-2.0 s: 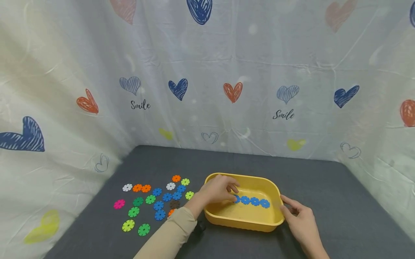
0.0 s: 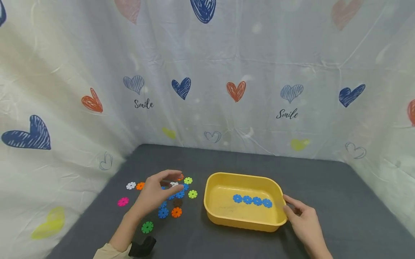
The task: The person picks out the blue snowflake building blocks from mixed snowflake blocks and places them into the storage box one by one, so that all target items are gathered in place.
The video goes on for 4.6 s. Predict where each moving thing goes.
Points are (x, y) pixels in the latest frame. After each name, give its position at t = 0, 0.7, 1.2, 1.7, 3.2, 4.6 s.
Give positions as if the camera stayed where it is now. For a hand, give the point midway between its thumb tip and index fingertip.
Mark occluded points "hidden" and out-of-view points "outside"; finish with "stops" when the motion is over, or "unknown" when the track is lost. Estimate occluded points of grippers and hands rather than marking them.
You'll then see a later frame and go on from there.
left hand: (181, 181) (162, 204) (162, 211) (163, 213) (163, 213) (163, 209)

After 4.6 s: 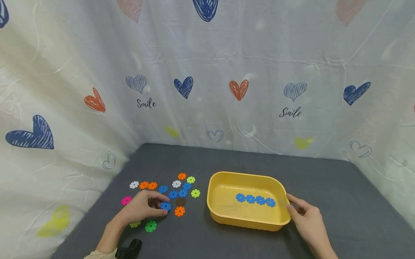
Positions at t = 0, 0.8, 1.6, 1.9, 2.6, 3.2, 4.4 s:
blue snowflake block: (165, 206) (168, 198) (173, 197) (174, 197) (175, 197) (177, 197) (214, 189)
left hand: (166, 208) (169, 198) (174, 198) (174, 199) (176, 199) (178, 199) (215, 191)

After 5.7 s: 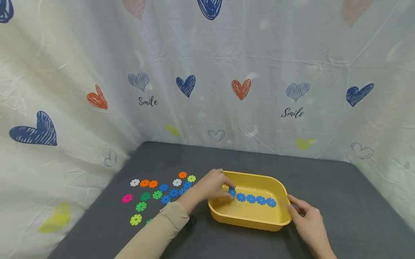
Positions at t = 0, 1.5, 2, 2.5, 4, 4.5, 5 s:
left hand: (233, 194) (233, 196) (233, 197) (234, 187) (171, 183) (166, 192) (165, 195)

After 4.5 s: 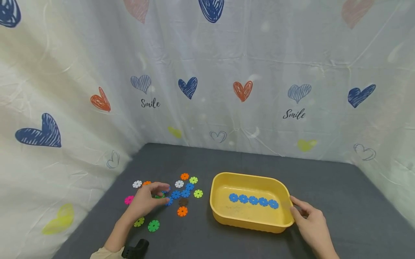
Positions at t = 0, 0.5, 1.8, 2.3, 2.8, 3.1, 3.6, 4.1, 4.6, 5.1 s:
left hand: (168, 194) (167, 197) (168, 201) (169, 202) (169, 204) stops

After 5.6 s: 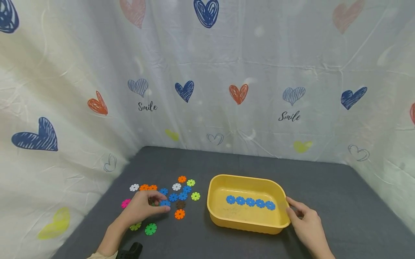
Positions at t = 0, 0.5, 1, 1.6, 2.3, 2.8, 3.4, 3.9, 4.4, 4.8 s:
blue snowflake block: (165, 204) (167, 201) (183, 195) (222, 196) (250, 202) (258, 208) (263, 215) (266, 215) (271, 217) (272, 217)
left hand: (166, 206) (168, 204) (184, 197) (224, 199) (253, 205) (260, 211) (266, 218) (266, 218) (268, 217) (270, 217)

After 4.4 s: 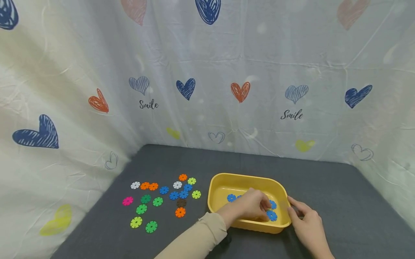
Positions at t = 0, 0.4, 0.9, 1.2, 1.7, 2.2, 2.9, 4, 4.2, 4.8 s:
left hand: (269, 216) (271, 216) (272, 215) (272, 215) (271, 216) (268, 214) (252, 196) (187, 179) (172, 180) (164, 183)

